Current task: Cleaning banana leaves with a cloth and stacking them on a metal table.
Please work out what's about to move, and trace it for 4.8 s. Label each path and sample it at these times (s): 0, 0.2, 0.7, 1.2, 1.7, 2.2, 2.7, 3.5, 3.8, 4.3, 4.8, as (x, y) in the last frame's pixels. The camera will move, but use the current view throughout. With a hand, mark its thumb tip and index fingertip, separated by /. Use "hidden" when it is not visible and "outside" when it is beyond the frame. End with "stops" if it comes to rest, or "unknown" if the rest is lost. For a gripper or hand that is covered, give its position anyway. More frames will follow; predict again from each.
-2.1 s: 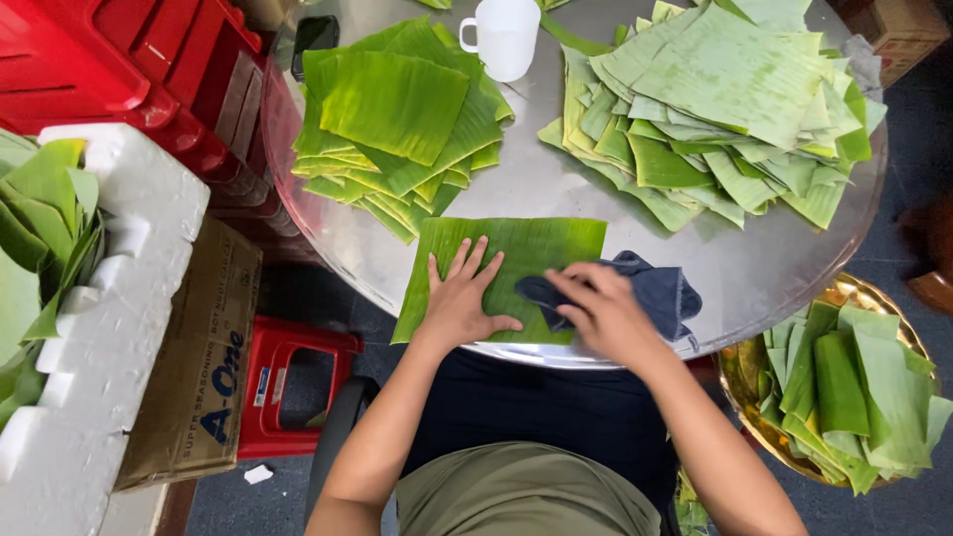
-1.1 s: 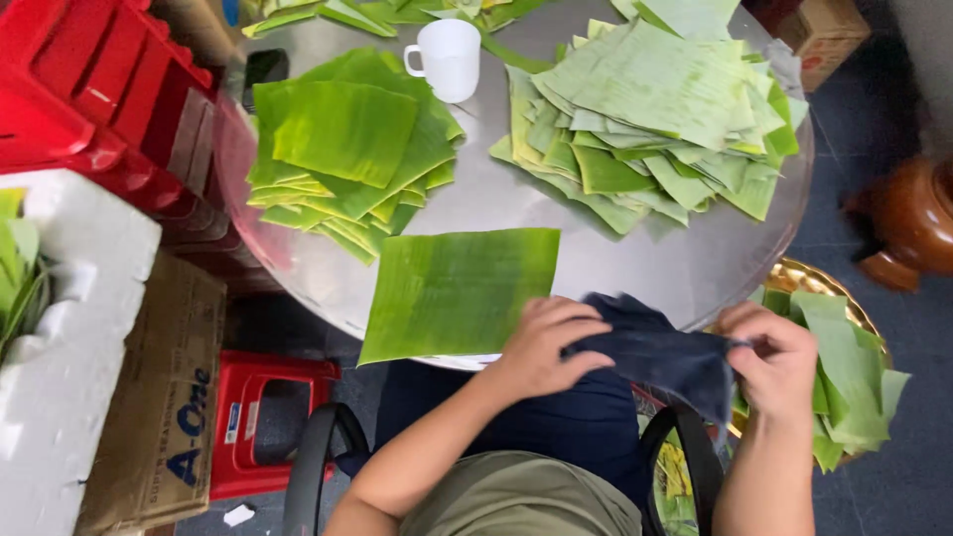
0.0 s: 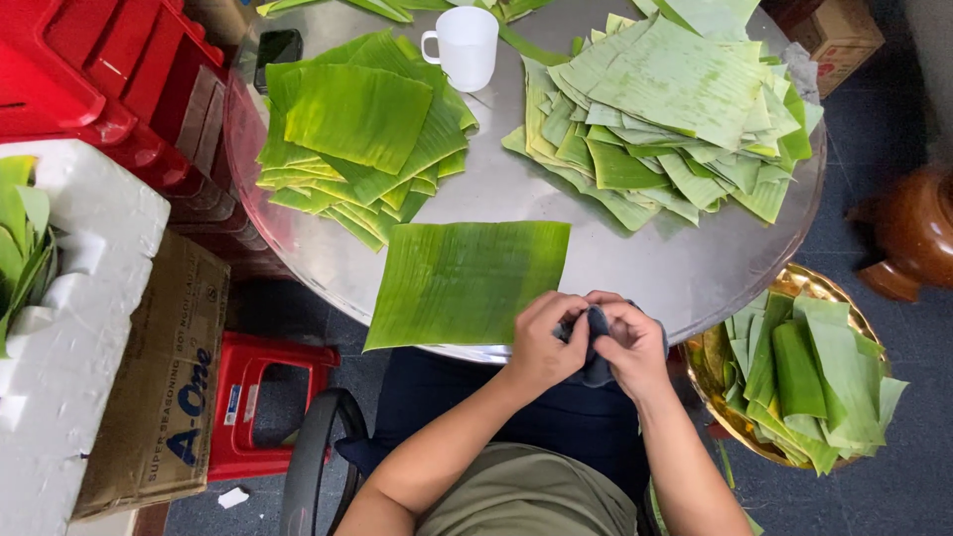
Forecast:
dark blue cloth: (594, 339) (593, 344) (612, 332) (621, 318) (617, 312) (614, 310) (618, 295) (604, 293) (608, 292) (616, 290) (615, 281)
left hand: (583, 311)/(587, 309) (583, 314)/(593, 312) (606, 341)/(613, 339) (509, 330)/(502, 266) (509, 332)/(509, 275) (509, 332)/(509, 275) (510, 329)/(509, 271) (508, 333)/(510, 272) stops
right hand: (590, 339)/(591, 321) (591, 323)/(594, 325) (630, 312)/(623, 305) (523, 288)/(521, 286) (525, 292)/(516, 290) (524, 311)/(512, 308) (532, 286)/(524, 284) (519, 311)/(508, 315) (523, 296)/(519, 300) (538, 292)/(520, 284) (539, 281)/(521, 272)

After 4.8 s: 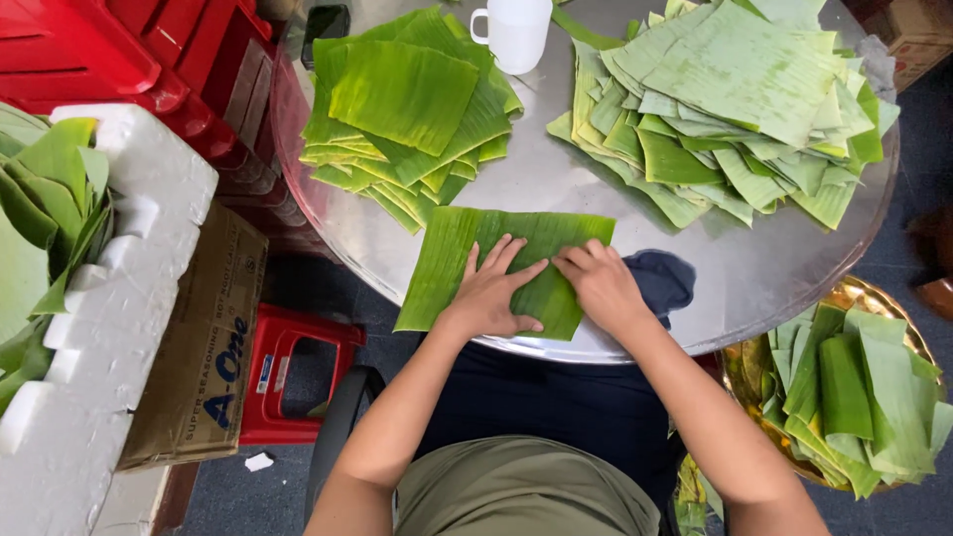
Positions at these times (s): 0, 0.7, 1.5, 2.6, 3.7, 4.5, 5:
dark blue cloth: (657, 281) (653, 278) (647, 274) (631, 253) (638, 254) (648, 260) (627, 273)
left hand: (541, 331)/(546, 265) (537, 340)/(546, 264) (545, 341)/(521, 239) (531, 321)/(501, 235) (531, 317)/(515, 246) (533, 320)/(511, 243) (531, 337)/(525, 253)
right hand: (575, 276)/(557, 265) (568, 286)/(551, 277) (564, 294)/(542, 281) (534, 264)/(515, 253) (541, 241)/(520, 227) (558, 259)/(535, 251) (543, 324)/(522, 306)

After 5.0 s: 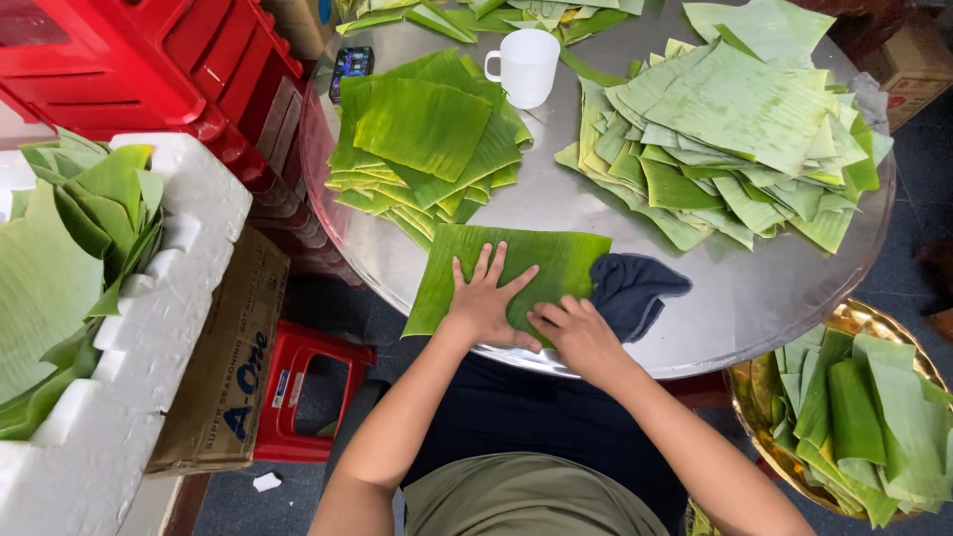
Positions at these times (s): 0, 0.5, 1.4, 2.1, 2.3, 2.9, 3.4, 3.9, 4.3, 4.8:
left hand: (541, 351)/(535, 272) (537, 361)/(548, 285) stops
right hand: (552, 341)/(532, 323) (552, 351)/(535, 336) (560, 344)/(540, 327) (552, 348)/(537, 339) (581, 322)/(563, 310) (585, 315)/(564, 302) (557, 340)/(538, 333) (543, 357)/(537, 356) (559, 319)/(544, 314) (538, 352)/(529, 345)

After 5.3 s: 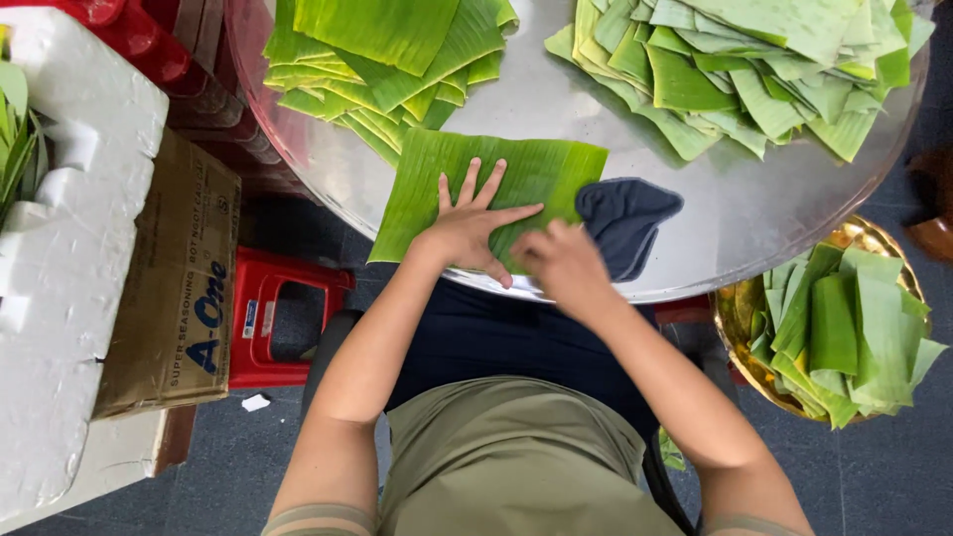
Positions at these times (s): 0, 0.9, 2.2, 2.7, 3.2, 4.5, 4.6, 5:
dark blue cloth: (624, 222) (627, 222) (629, 220) (631, 220) (632, 217) (648, 191) (647, 190) (654, 183)
left hand: (511, 295)/(539, 210) (519, 285)/(539, 210) (533, 280)/(562, 210) (535, 279)/(561, 208) (533, 279)/(562, 207) (527, 278)/(579, 199) stops
right hand: (528, 269)/(519, 264) (572, 271)/(555, 275) (553, 270)/(540, 265) (555, 261)/(545, 261) (557, 257)/(547, 256) (579, 230)/(571, 236) (591, 224)/(581, 230) (599, 206)/(591, 215)

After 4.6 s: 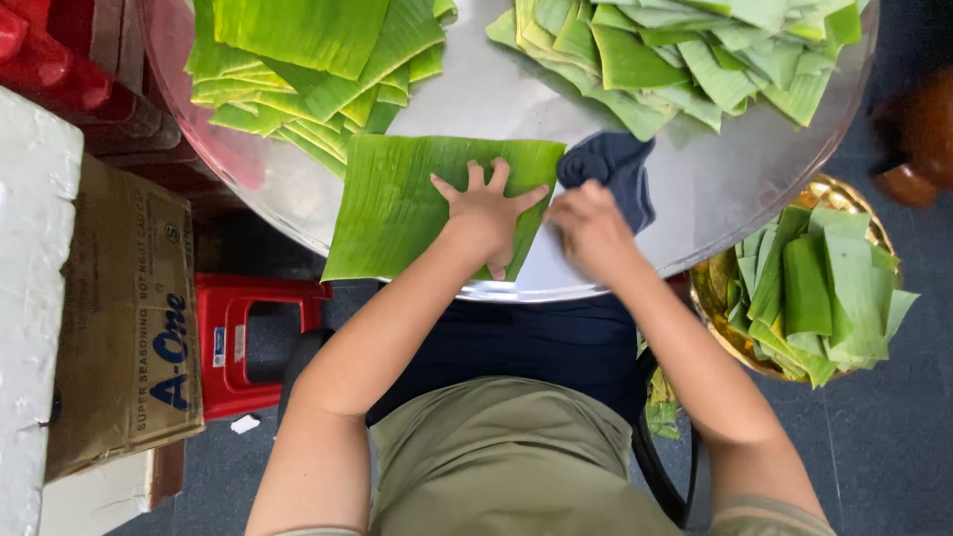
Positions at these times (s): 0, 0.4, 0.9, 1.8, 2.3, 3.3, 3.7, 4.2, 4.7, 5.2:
dark blue cloth: (609, 174) (615, 167) (612, 175) (604, 200) (604, 200) (604, 207) (597, 221) (610, 210) (601, 203) (588, 208)
left hand: (494, 281)/(540, 192) (495, 280)/(540, 190) (494, 282)/(543, 189) (492, 280)/(545, 187) (493, 282)/(544, 188) (490, 279)/(545, 185) (486, 271)/(546, 185) (490, 280)/(544, 182) (492, 284)/(479, 190) (470, 272)/(436, 211)
right hand: (555, 215)/(547, 222) (561, 197)/(554, 206) (549, 220)/(543, 231) (535, 253)/(525, 259) (535, 240)/(527, 245) (536, 248)/(514, 245) (527, 269)/(508, 271) (534, 211)/(522, 211) (533, 167)/(545, 157) (482, 253)/(471, 240)

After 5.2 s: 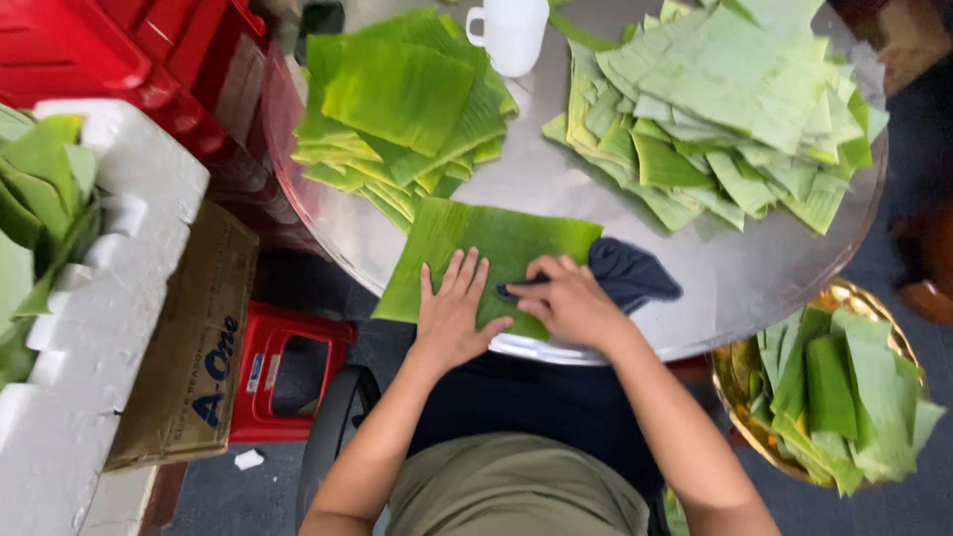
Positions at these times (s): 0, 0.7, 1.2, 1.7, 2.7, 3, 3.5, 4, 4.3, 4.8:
dark blue cloth: (622, 277) (640, 271) (598, 284) (671, 288) (590, 287) (575, 281) (567, 279) (572, 280) (575, 278) (630, 323)
left hand: (509, 322)/(485, 264) (512, 335)/(489, 262) (514, 334)/(487, 261) (515, 344)/(491, 267) (541, 351)/(533, 318) stops
right hand: (521, 306)/(512, 294) (552, 274)/(559, 278) (511, 304)/(512, 307) (625, 289)/(620, 279) (489, 238)/(505, 240) (495, 232)/(502, 229) (492, 240)/(501, 238) (491, 241)/(498, 238) (528, 220)/(534, 219) (606, 244)/(605, 238)

